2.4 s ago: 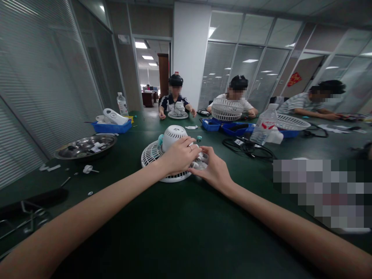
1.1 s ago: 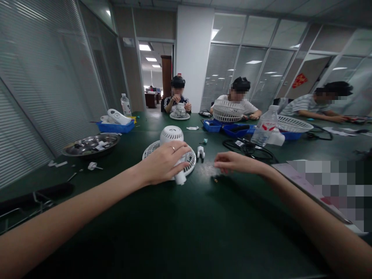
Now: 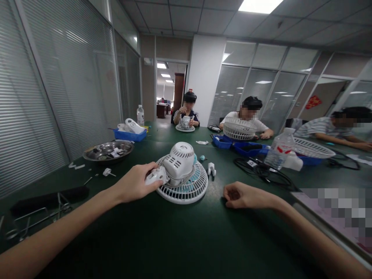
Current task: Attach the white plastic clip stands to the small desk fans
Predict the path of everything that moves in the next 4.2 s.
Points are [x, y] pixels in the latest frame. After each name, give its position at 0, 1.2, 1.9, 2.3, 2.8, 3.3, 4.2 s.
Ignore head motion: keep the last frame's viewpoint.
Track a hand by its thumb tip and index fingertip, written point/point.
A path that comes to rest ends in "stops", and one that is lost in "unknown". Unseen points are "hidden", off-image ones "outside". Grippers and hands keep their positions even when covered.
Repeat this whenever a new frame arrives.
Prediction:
small white desk fan: [181, 172] [179, 181] [179, 185] [179, 184] [180, 184] [181, 188] [179, 179]
left hand: [164, 180]/[160, 175] [156, 177]/[159, 161] [159, 186]/[156, 177] [159, 185]/[156, 174] [159, 185]/[158, 176] [152, 185]/[157, 176] [151, 171]/[158, 163]
right hand: [229, 207]/[232, 204] [218, 167]/[218, 166] [152, 178]/[154, 176] [154, 175]/[150, 172] [156, 177]/[148, 169] unknown

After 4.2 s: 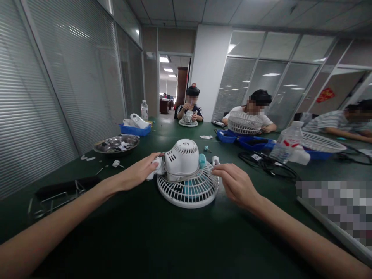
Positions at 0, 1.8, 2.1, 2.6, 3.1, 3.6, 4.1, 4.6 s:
small white desk fan: [185, 170] [186, 172] [187, 173] [192, 172] [191, 171] [191, 164] stops
white plastic stand connector: [216, 162] hidden hidden hidden [249, 197] [229, 178] [238, 173] [234, 174]
small brass nut: hidden [159, 174] [177, 188] hidden hidden hidden hidden hidden
left hand: [159, 162]/[164, 155] [157, 165]/[166, 167] [170, 206]/[173, 185] [186, 206]/[186, 198] [185, 203]/[184, 197] [184, 194]/[186, 187] [182, 193]/[186, 188] [183, 180]/[185, 191]
right hand: [223, 175]/[212, 173] [203, 152]/[204, 150] [212, 163]/[215, 163] [230, 184]/[229, 173] [240, 199]/[243, 193] [229, 173]/[230, 175] [233, 174]/[235, 171] [226, 176]/[222, 167]

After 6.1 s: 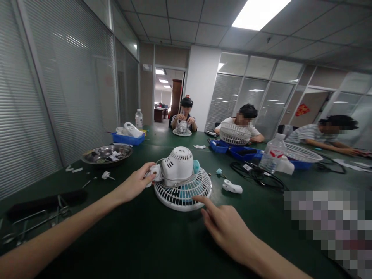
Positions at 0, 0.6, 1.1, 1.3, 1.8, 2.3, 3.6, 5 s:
small white desk fan: [181, 177] [180, 176] [174, 176] [174, 175] [173, 176] [173, 176] [177, 178] [177, 176]
left hand: [157, 173]/[157, 166] [155, 171]/[157, 166] [153, 168]/[150, 162] [154, 168]/[151, 168] [153, 172]/[150, 176] [147, 161]/[146, 169] [170, 185]/[169, 204] [173, 192]/[169, 213]
right hand: [203, 213]/[195, 199] [201, 219]/[193, 198] [198, 226]/[187, 200] [198, 226]/[188, 200] [199, 227]/[188, 201] [197, 227]/[186, 203] [191, 222]/[184, 194] [191, 233]/[180, 194]

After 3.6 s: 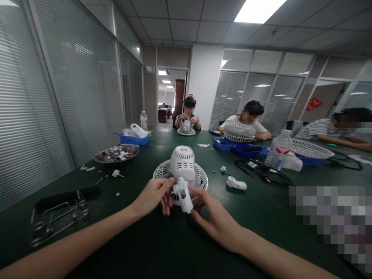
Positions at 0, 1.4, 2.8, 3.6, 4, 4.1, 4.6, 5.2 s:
small white desk fan: [181, 174] [181, 172] [179, 172] [186, 177] [188, 181] stops
left hand: [175, 180]/[174, 198] [178, 186]/[175, 206] [161, 168]/[157, 166] [177, 191]/[172, 188] [172, 184]/[175, 198] [171, 183]/[173, 199] [177, 190]/[179, 211] [178, 192]/[179, 190]
right hand: [195, 214]/[188, 188] [196, 223]/[184, 188] [196, 226]/[181, 220] [198, 225]/[178, 206] [202, 219]/[186, 207] [202, 218]/[186, 206] [198, 218]/[183, 205] [197, 214]/[187, 205]

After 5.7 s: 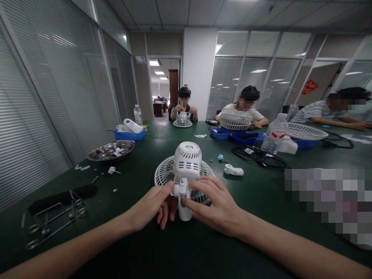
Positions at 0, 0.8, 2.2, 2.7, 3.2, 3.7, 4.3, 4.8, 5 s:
small brass nut: hidden hidden [176, 187] [159, 178] hidden hidden hidden hidden hidden
left hand: [175, 183]/[177, 212] [179, 190]/[183, 208] [165, 173]/[166, 179] [164, 181]/[159, 167] [162, 179]/[162, 166] [158, 178]/[161, 164] [158, 174]/[163, 160] [161, 176]/[163, 165] [173, 198]/[179, 181]
right hand: [194, 205]/[185, 202] [192, 221]/[189, 215] [201, 210]/[182, 195] [195, 222]/[178, 215] [193, 221]/[180, 218] [193, 222]/[179, 219] [195, 223]/[179, 221] [195, 222]/[179, 216] [198, 204]/[191, 194]

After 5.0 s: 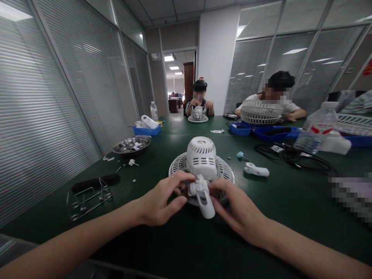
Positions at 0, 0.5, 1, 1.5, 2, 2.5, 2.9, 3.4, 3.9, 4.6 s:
left hand: [186, 193]/[193, 177] [185, 187]/[190, 179] [191, 190]/[192, 189] [193, 200]/[191, 209] [197, 201]/[193, 210] [193, 205]/[185, 184] [195, 201]/[191, 207] [196, 197]/[183, 221] [183, 180]/[182, 184] [188, 195]/[184, 196]
right hand: [214, 202]/[205, 191] [216, 203]/[204, 191] [217, 203]/[205, 192] [216, 207]/[202, 191] [210, 216]/[205, 188] [210, 215]/[202, 188] [209, 215]/[198, 190] [210, 214]/[198, 188] [213, 210]/[195, 186] [209, 209]/[189, 187]

